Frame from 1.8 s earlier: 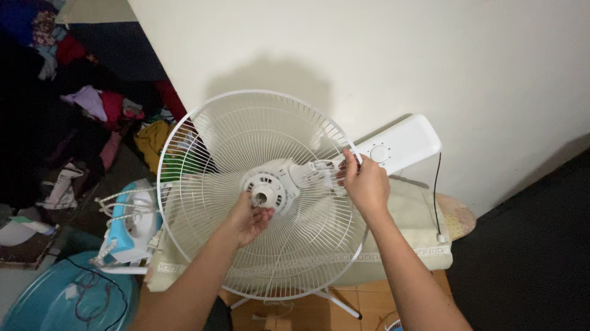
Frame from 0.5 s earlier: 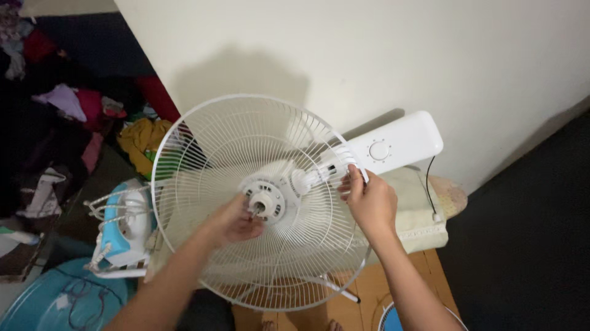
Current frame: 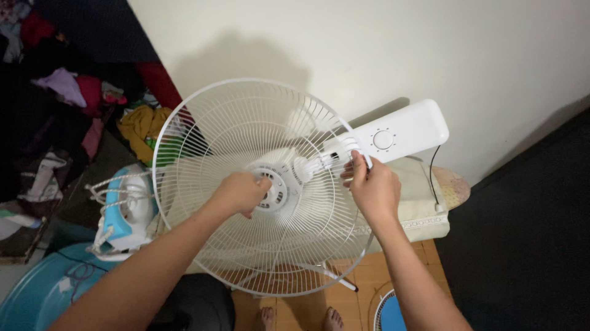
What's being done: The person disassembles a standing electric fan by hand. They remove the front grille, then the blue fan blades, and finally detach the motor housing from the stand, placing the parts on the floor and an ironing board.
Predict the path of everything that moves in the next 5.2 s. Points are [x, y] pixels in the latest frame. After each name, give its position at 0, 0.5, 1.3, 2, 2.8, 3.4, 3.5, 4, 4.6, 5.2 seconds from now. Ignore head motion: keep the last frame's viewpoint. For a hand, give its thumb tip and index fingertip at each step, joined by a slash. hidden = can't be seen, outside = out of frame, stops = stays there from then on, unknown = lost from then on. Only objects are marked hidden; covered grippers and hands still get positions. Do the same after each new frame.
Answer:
left hand: [265, 181]/[253, 204] [251, 181]/[272, 196] [267, 178]/[264, 196] [251, 182]/[255, 212] [297, 203]/[315, 216] [275, 183]/[252, 180] [283, 195]/[261, 179] [260, 185]/[278, 206] [270, 181]/[261, 202] [277, 183]/[257, 197]

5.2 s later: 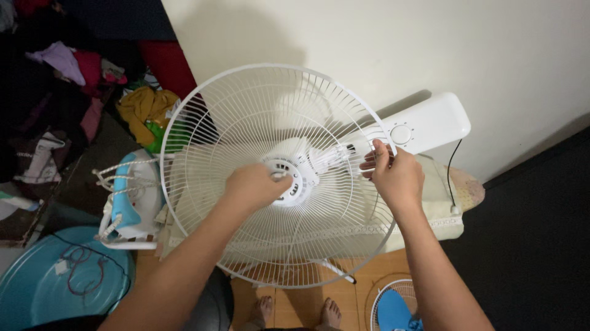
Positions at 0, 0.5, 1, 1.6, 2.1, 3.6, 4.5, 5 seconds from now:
left hand: [289, 176]/[268, 189] [271, 179]/[271, 206] [274, 175]/[284, 196] [295, 184]/[273, 193] [266, 199]/[280, 218] [293, 183]/[277, 190] [266, 178]/[284, 191] [300, 199]/[281, 197]

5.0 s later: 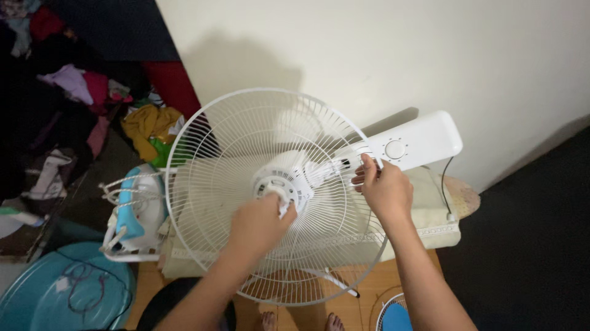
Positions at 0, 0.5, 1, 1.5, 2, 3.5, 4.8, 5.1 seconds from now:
white wire rear fan grille: [277, 196] [276, 198] [276, 200] [274, 198] [273, 199] [275, 203] [270, 206] [269, 204]
white plastic grille lock nut: [275, 196] [278, 191] [275, 201] [280, 191] [274, 202] [273, 205] [269, 204] [266, 204]
left hand: [294, 209]/[275, 208] [283, 208]/[262, 192] [266, 185]/[278, 216] [291, 198]/[270, 201] [264, 189]/[265, 218] [257, 198]/[269, 221] [261, 201]/[278, 209] [289, 206]/[301, 224]

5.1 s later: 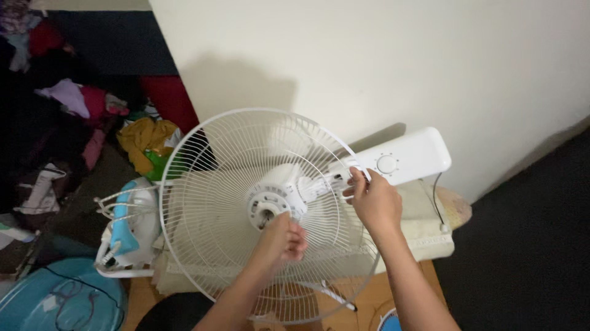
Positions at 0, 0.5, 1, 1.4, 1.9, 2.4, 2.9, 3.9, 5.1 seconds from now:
white wire rear fan grille: [269, 215] [272, 215] [271, 218] [273, 219] [272, 221] [274, 218] [274, 220] [274, 222] [267, 236]
white plastic grille lock nut: [266, 215] [273, 213] [267, 216] [270, 214] [269, 218] [271, 217] [268, 216] [272, 218] [263, 244]
white fan motor housing with control base: [347, 177] [350, 178] [350, 184] [351, 182] [349, 182] [349, 178] [351, 182] [350, 183] [349, 199]
left hand: [289, 217]/[301, 235] [286, 220]/[263, 216] [258, 217]/[278, 242] [285, 226]/[269, 224] [258, 208]/[279, 222] [262, 204]/[270, 220] [273, 215]/[251, 218] [286, 226]/[257, 211] [255, 237]/[267, 258]
right hand: [352, 170]/[352, 186] [356, 170]/[358, 184] [351, 166]/[352, 181] [353, 168]/[355, 182] [351, 171]/[353, 187] [354, 169]/[355, 186] [353, 171]/[355, 185] [349, 172]/[351, 189] [354, 204]/[350, 214]

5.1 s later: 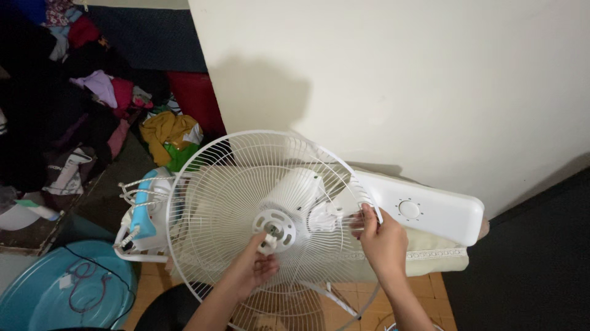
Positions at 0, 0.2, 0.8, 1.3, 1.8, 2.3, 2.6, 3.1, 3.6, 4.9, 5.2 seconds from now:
white wire rear fan grille: [275, 232] [273, 237] [264, 261] [257, 272] [264, 291] [303, 329] outside outside outside outside outside
white plastic grille lock nut: [269, 241] [260, 255] [259, 264] [265, 288] [278, 303] outside outside outside outside outside outside
white fan motor housing with control base: [360, 202] [358, 205] [361, 217] stops
left hand: [262, 233]/[272, 255] [257, 248]/[264, 271] [256, 256]/[265, 278] [264, 284]/[267, 300] [285, 309]/[277, 302] outside outside outside outside outside outside
right hand: [365, 207]/[359, 217] [366, 219]/[358, 228] [358, 242]/[357, 243] [360, 249]/[356, 249] [375, 267]/[367, 266] outside outside outside outside outside outside

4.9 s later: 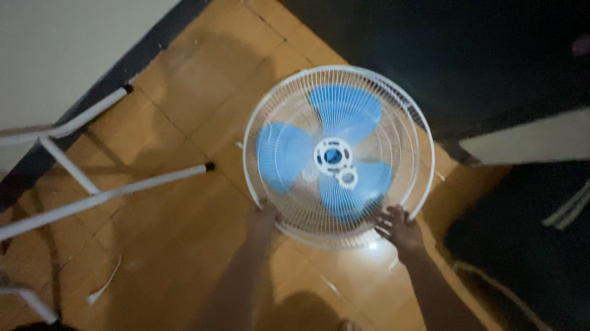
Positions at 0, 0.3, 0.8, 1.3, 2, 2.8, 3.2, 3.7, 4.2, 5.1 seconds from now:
white wire rear fan grille: [337, 154] [324, 138] [324, 138] hidden hidden hidden hidden hidden hidden hidden
left hand: [273, 201]/[276, 203] [263, 195]/[263, 187] outside/[331, 307] unknown
right hand: [398, 207]/[387, 210] [380, 219]/[376, 218] [365, 240]/[352, 243] [217, 265]/[226, 249] unknown

